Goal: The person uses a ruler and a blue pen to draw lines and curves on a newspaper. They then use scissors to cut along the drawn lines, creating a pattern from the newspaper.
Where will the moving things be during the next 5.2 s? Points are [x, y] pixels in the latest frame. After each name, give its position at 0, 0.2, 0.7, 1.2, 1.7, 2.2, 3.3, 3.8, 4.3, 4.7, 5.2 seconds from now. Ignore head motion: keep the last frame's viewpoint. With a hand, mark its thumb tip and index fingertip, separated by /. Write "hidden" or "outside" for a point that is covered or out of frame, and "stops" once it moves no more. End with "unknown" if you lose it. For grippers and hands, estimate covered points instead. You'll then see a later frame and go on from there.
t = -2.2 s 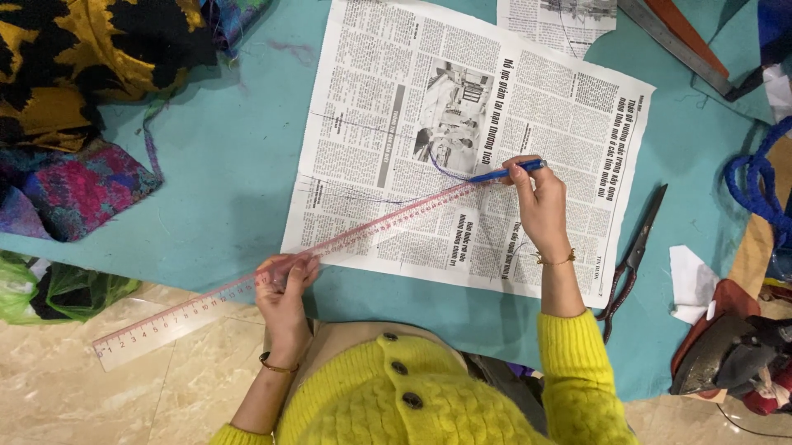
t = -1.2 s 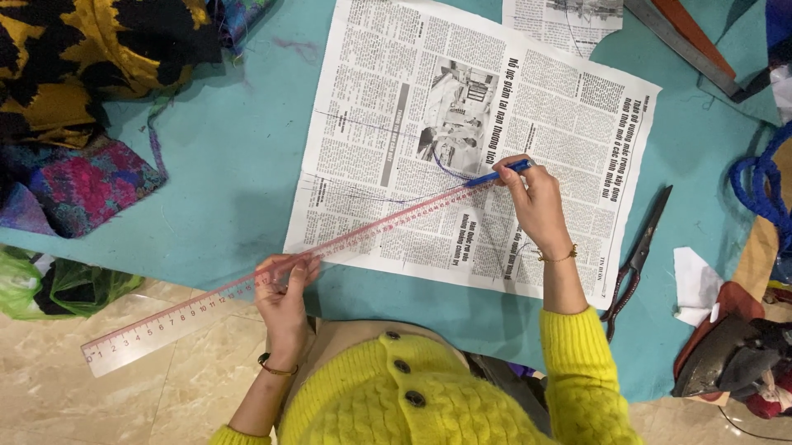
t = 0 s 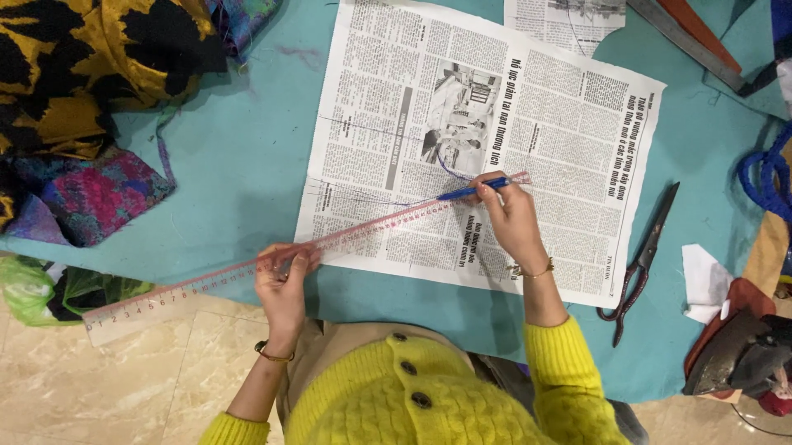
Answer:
clear ruler with red markings: [309, 253] [307, 249] [306, 239] [302, 231] [299, 224] [300, 213] [377, 269] [498, 256] [557, 243] [566, 231] [546, 230]
blue pen: [473, 189] [473, 190] [468, 192] [450, 199] [449, 200] [442, 203] [446, 307] [514, 307] [565, 301] [577, 288] [561, 282]
newspaper sheet with drawn lines: [478, 151] [478, 151] [478, 151] [478, 151] [478, 151] [478, 151] [478, 151] [478, 151] [458, 61] [398, 47] [433, 97]
left hand: [303, 252]/[289, 246] [301, 248]/[288, 242] [299, 239]/[285, 233] [294, 232]/[285, 223] [293, 223]/[283, 214] [291, 213]/[282, 204] [348, 247]/[352, 236] [351, 90]/[306, 56] [336, 51]/[325, 51] [404, 221]/[389, 226] [439, 313]/[438, 326]
right hand: [479, 186]/[470, 185] [480, 186]/[470, 185] [473, 190]/[463, 190] [458, 195]/[449, 196] [457, 197]/[447, 197] [450, 202]/[440, 201] [405, 312]/[411, 280] [492, 298]/[513, 281] [543, 290]/[567, 280] [557, 278]/[580, 267] [538, 271]/[557, 260]

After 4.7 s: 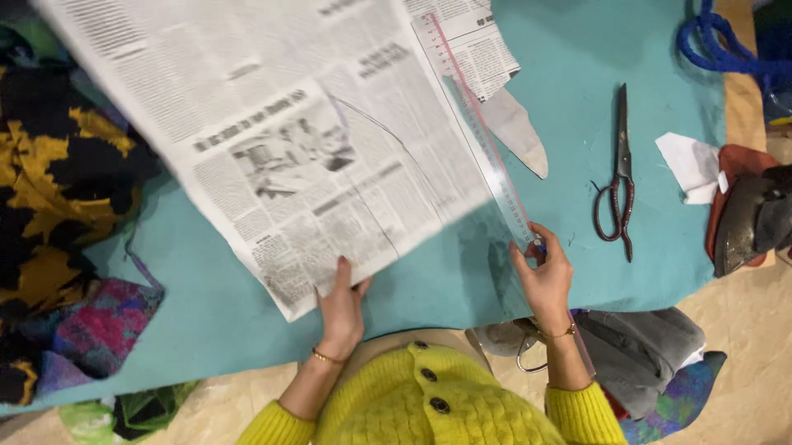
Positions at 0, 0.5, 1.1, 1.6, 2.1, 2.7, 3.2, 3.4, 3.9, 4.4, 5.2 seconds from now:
clear ruler with red markings: [505, 198] [486, 205] [413, 213] [371, 187] [371, 130] [380, 104] [390, 99] [393, 98] [404, 101] [400, 101] [388, 108]
blue pen: [536, 248] [518, 250] [479, 270] [517, 247] [517, 205] [491, 199] [500, 209] [498, 212] [489, 209] [493, 204] [543, 203]
newspaper sheet with drawn lines: [278, 93] [342, 109] stops
left hand: [346, 258]/[342, 263] [401, 338]/[410, 345] [383, 209]/[383, 188] [335, 150]/[336, 148] [346, 86]/[348, 81] [362, 66]/[350, 56] [374, 60]/[372, 51] [377, 60]/[375, 51] [390, 57]/[385, 47] [382, 59]/[376, 49] [366, 64]/[360, 53]
right hand: [515, 247]/[531, 227] [492, 248]/[509, 229] [439, 269]/[453, 245] [509, 242]/[508, 229] [528, 208]/[518, 203] [490, 197]/[489, 200] [500, 205]/[496, 209] [500, 209]/[496, 212] [485, 207]/[485, 207] [490, 202]/[491, 201] [542, 199]/[543, 203]

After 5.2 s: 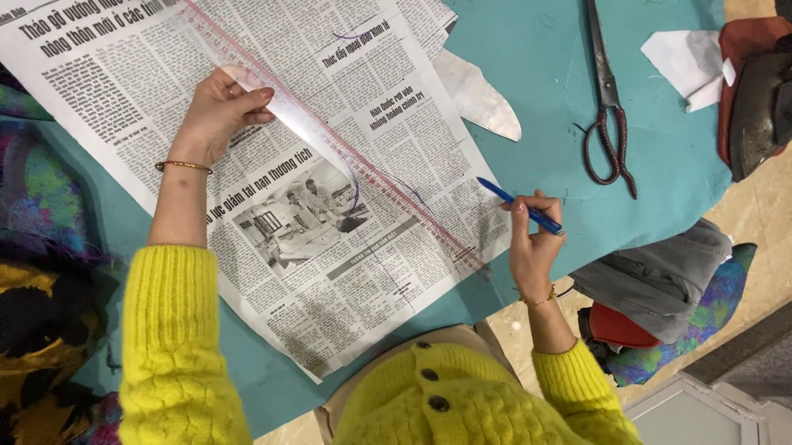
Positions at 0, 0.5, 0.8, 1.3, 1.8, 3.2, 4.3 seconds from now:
blue pen: [520, 205] [505, 208] [511, 206] [475, 213] [460, 217] [435, 189] [456, 205]
right hand: [516, 202]/[520, 204] [503, 206]/[502, 208] [509, 204]/[509, 206] [469, 214]/[469, 205] [456, 220]/[454, 212] [432, 194]/[428, 183] [452, 204]/[450, 200]

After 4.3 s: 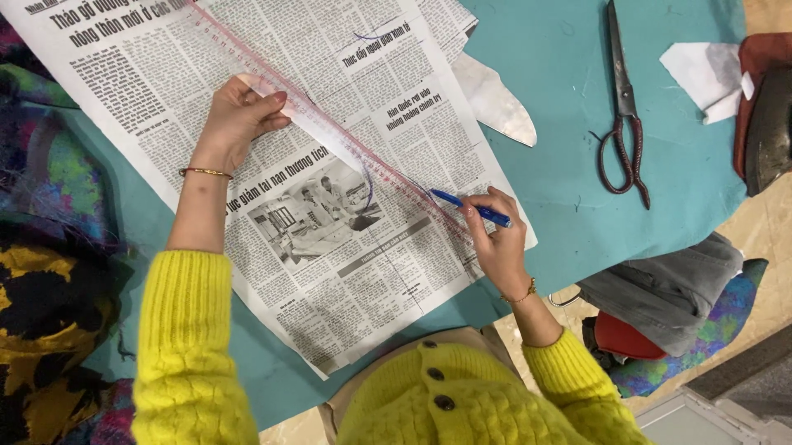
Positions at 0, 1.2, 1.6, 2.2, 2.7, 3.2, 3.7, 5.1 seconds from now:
clear ruler with red markings: [329, 137] [334, 137] [326, 141] [318, 144] [312, 148] [310, 151] [311, 153] [333, 144]
blue pen: [470, 208] [453, 206] [444, 195] [429, 184] [415, 173] [387, 156] [381, 154] [465, 217]
left hand: [286, 99]/[273, 92] [287, 96]/[275, 90] [280, 107]/[270, 103] [273, 116]/[263, 115] [271, 124]/[259, 126] [269, 132]/[259, 134] [268, 135]/[258, 136] [286, 106]/[274, 102]
right hand: [467, 207]/[464, 202] [451, 210]/[451, 203] [441, 197]/[440, 192] [427, 182]/[425, 180] [409, 171]/[407, 169] [378, 157]/[376, 155] [368, 155]/[369, 155] [464, 221]/[461, 215]

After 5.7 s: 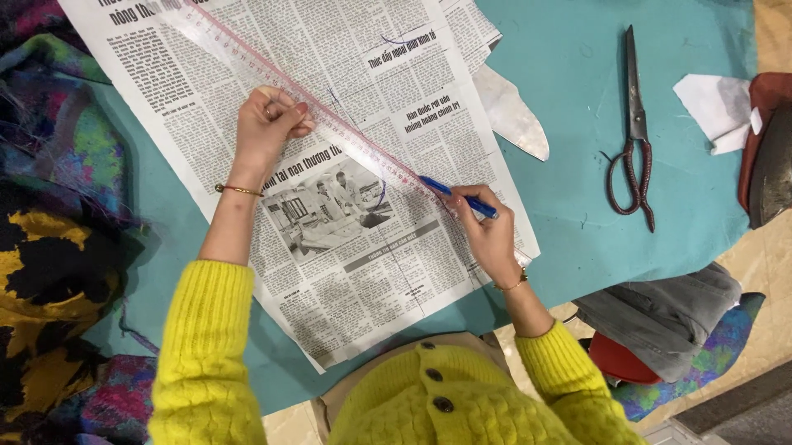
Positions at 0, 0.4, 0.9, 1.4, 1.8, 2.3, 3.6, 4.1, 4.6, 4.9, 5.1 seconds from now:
clear ruler with red markings: [348, 141] [345, 143] [360, 190] [494, 195] [477, 204] [503, 182] [495, 203] [496, 192] [499, 194] [547, 160] [614, 69]
blue pen: [458, 197] [444, 178] [486, 238] [538, 272] [531, 277] [551, 242] [559, 213] [616, 139] [583, 140] [573, 178] [638, 66]
newspaper sheet with drawn lines: [307, 133] [307, 133] [307, 133] [311, 140] [286, 124] [292, 140] stops
left hand: [304, 104]/[292, 102] [302, 109]/[290, 107] [313, 169]/[307, 166] [250, 205]/[180, 206] [190, 200]/[175, 216] [270, 193]/[207, 184] [499, 238]/[479, 214] [505, 223]/[483, 203] [509, 220]/[486, 200] [543, 192]/[521, 170] [522, 207]/[510, 180]
right hand: [455, 194]/[451, 193] [430, 176]/[430, 175] [437, 254]/[445, 220] [511, 274]/[533, 247] [504, 282]/[524, 252] [524, 251]/[535, 221] [552, 219]/[541, 204] [596, 112]/[573, 119] [529, 113]/[515, 116] [526, 150]/[517, 154] [588, 45]/[581, 45]

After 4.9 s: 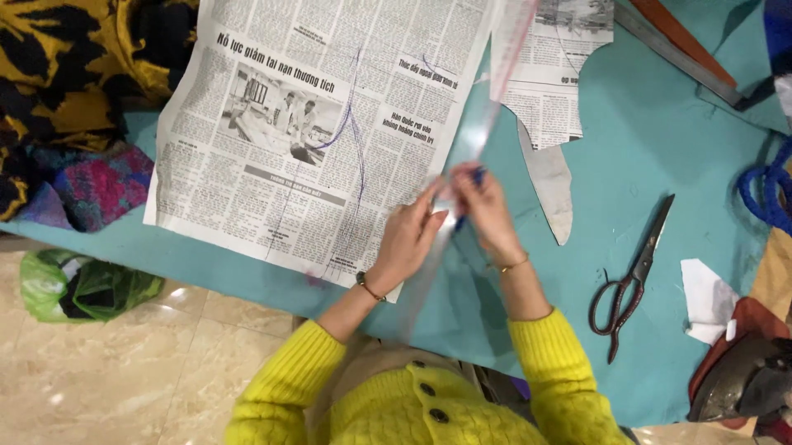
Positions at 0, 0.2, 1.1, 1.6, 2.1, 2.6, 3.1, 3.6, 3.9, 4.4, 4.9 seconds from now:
clear ruler with red markings: [460, 167] [565, 163] [457, 275] stops
blue pen: [469, 195] [584, 173] [458, 275] stops
newspaper sheet with drawn lines: [324, 80] [324, 80] [359, 113] [394, 140] [345, 149] [341, 140] [333, 142] stops
large scissors with dark red handles: [636, 274] [636, 274] [636, 274] [636, 274] [527, 403] [513, 425] [320, 397] [327, 376] [333, 365] [333, 365] [333, 358]
left hand: [447, 214]/[443, 180] [433, 241]/[435, 199] [338, 268]/[353, 251] [224, 236]/[248, 230] [131, 216]/[164, 202] [272, 255]/[296, 257] [288, 265]/[306, 264] [289, 267]/[302, 266] [289, 266]/[302, 267] [289, 264]/[302, 264] [291, 257]/[295, 256]
right hand: [460, 172]/[452, 175] [569, 162]/[565, 161] [486, 87]/[476, 106] [480, 282]/[497, 281] [440, 424]/[477, 429] [395, 422]/[434, 421] [246, 420]/[273, 384] [257, 381]/[289, 349] [259, 363]/[293, 338] [270, 364]/[294, 338] [272, 350]/[296, 328]

